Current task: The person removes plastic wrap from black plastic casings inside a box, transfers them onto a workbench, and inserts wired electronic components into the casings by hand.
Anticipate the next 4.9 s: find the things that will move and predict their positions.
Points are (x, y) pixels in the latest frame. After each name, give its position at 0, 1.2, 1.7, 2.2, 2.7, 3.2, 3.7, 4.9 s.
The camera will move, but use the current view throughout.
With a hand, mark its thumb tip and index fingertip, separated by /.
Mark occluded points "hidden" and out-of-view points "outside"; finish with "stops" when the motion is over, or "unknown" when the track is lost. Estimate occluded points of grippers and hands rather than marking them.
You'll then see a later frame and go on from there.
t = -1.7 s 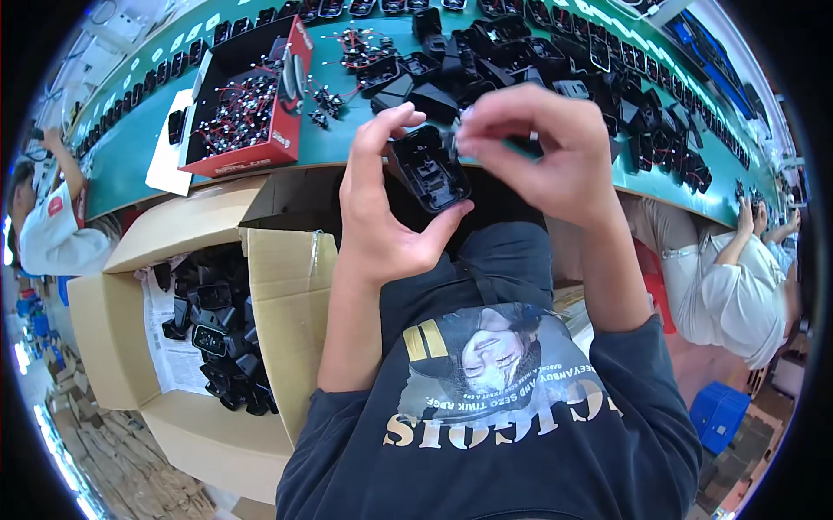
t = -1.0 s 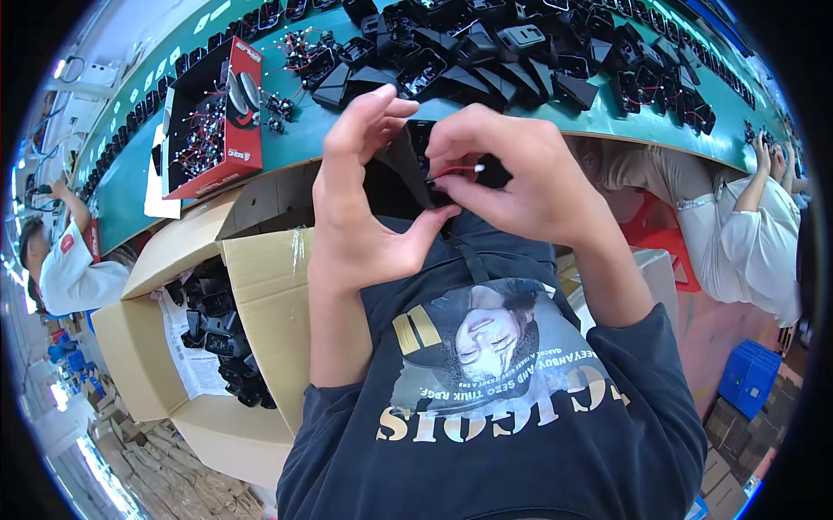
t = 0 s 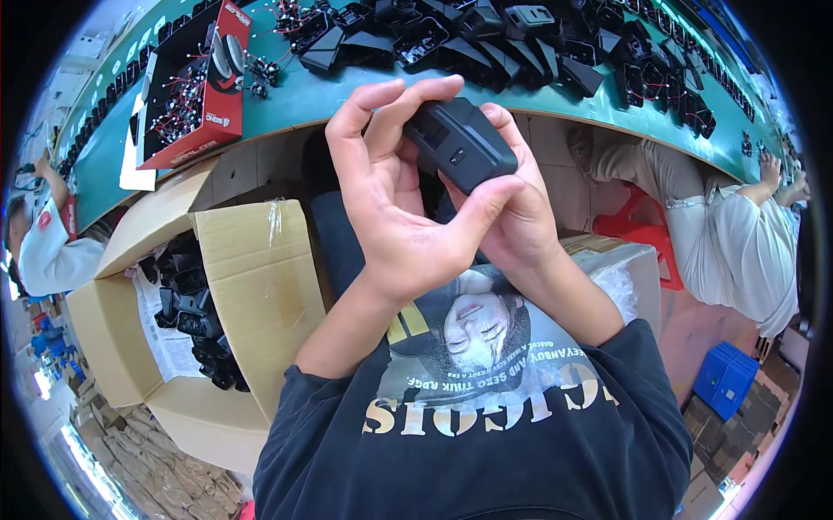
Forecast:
black plastic casing: (461, 143) (722, 149) (717, 138) hidden hidden hidden hidden hidden
black plastic casing: (321, 49) (321, 49) (321, 49) (317, 76) (294, 109) (310, 114) (317, 96) (299, 114)
small component with red wires: hidden hidden hidden hidden hidden (279, 78) (253, 51) (324, 22)
left hand: (496, 179)/(399, 76) (490, 161)/(487, 124) (343, 112)/(323, 91) (341, 94)/(313, 81) (315, 97)/(302, 100) (306, 97)/(303, 99) (306, 84)/(299, 75) (275, 67)/(278, 74)
right hand: (485, 169)/(473, 110) (715, 147)/(731, 153) (713, 135)/(728, 128) (352, 56)/(336, 50) (292, 57)/(282, 54) (287, 78)/(275, 75) (257, 56)/(248, 49) (340, 28)/(332, 20)

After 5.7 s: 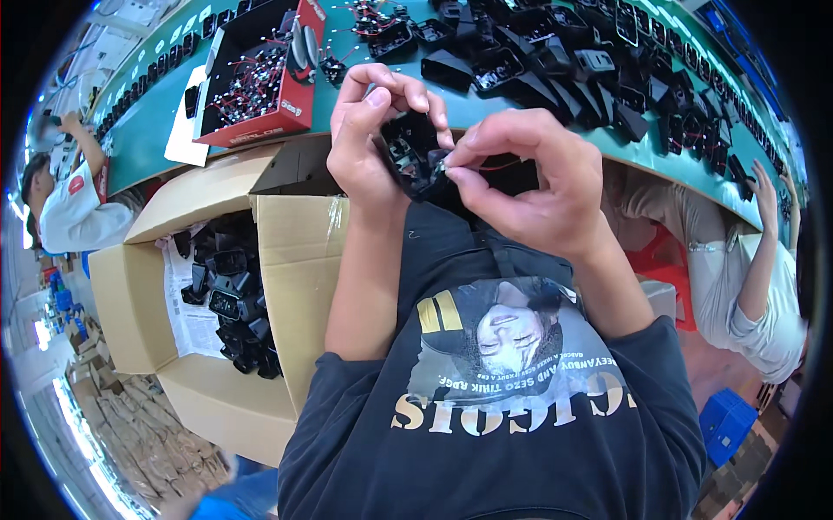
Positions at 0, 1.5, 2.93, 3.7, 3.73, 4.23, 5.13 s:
black plastic casing: (414, 153) (485, 193) (566, 152) (575, 187) (579, 193) (707, 166) (722, 161)
small component with red wires: (440, 165) (487, 217) hidden hidden hidden hidden hidden
left hand: (368, 99)/(383, 85) (415, 95)/(469, 110) (560, 185)/(538, 108) (572, 229)/(558, 148) (574, 235)/(566, 156) (601, 213)/(619, 192) (586, 165)/(602, 148)
right hand: (466, 173)/(465, 141) (509, 222)/(526, 187) (559, 172)/(582, 135) (574, 218)/(583, 170) (582, 226)/(593, 178) (700, 174)/(713, 161) (626, 138)/(645, 117)

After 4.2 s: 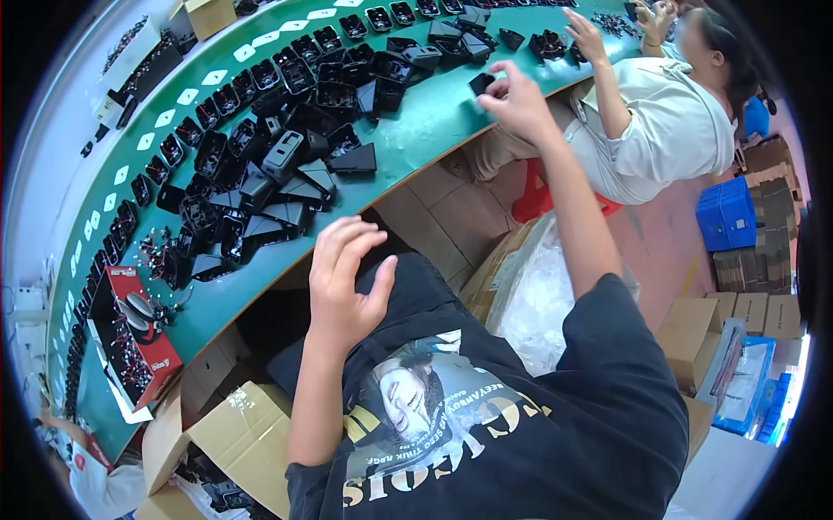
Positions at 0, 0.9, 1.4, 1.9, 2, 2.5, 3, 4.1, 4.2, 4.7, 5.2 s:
black plastic casing: (353, 160) (353, 160) (266, 330) (212, 380) (210, 382) (211, 413) (228, 396) (289, 342) (295, 337) (394, 205) (476, 68)
small component with red wires: (178, 306) (178, 306) (178, 306) (191, 301) (187, 314) (193, 364) (252, 391) hidden hidden hidden hidden
left hand: (387, 264)/(380, 237) (353, 230)/(347, 208) (308, 308)/(269, 282) (232, 346)/(199, 346) (237, 349)/(195, 345) (256, 386)/(194, 350) (282, 360)/(215, 351) (348, 343)/(263, 302) (353, 340)/(271, 296) (406, 267)/(372, 226) (281, 274)/(265, 267)
right hand: (483, 101)/(486, 75) (379, 159)/(374, 127) (305, 300)/(270, 308) (200, 286)/(185, 281) (199, 301)/(185, 296) (217, 349)/(203, 357) (267, 370)/(258, 376) (323, 334)/(295, 314) (328, 325)/(302, 313) (418, 219)/(420, 219) (466, 85)/(480, 86)

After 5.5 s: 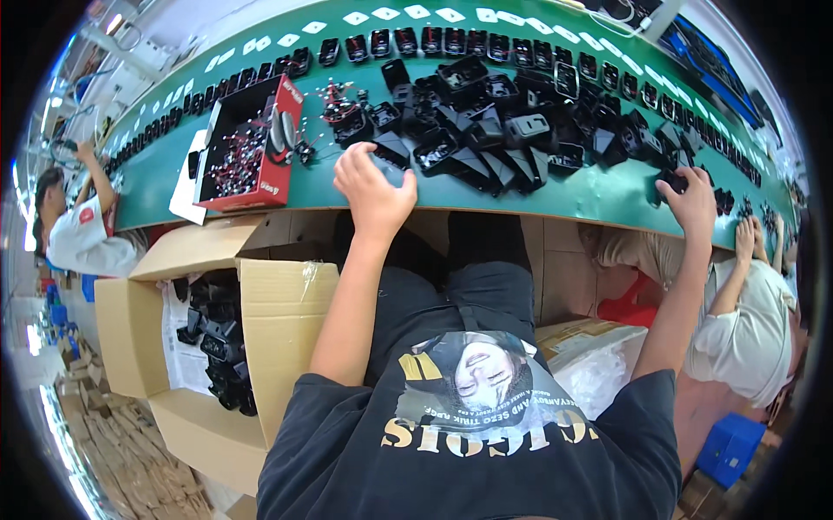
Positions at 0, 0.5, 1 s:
black plastic casing: (391, 149) (375, 193) (340, 186)
left hand: (404, 171)/(375, 146) (407, 203)/(369, 173) (369, 188)/(331, 162)
right hand: (664, 178)/(677, 177) (348, 146)/(341, 143) (335, 140)/(337, 137)

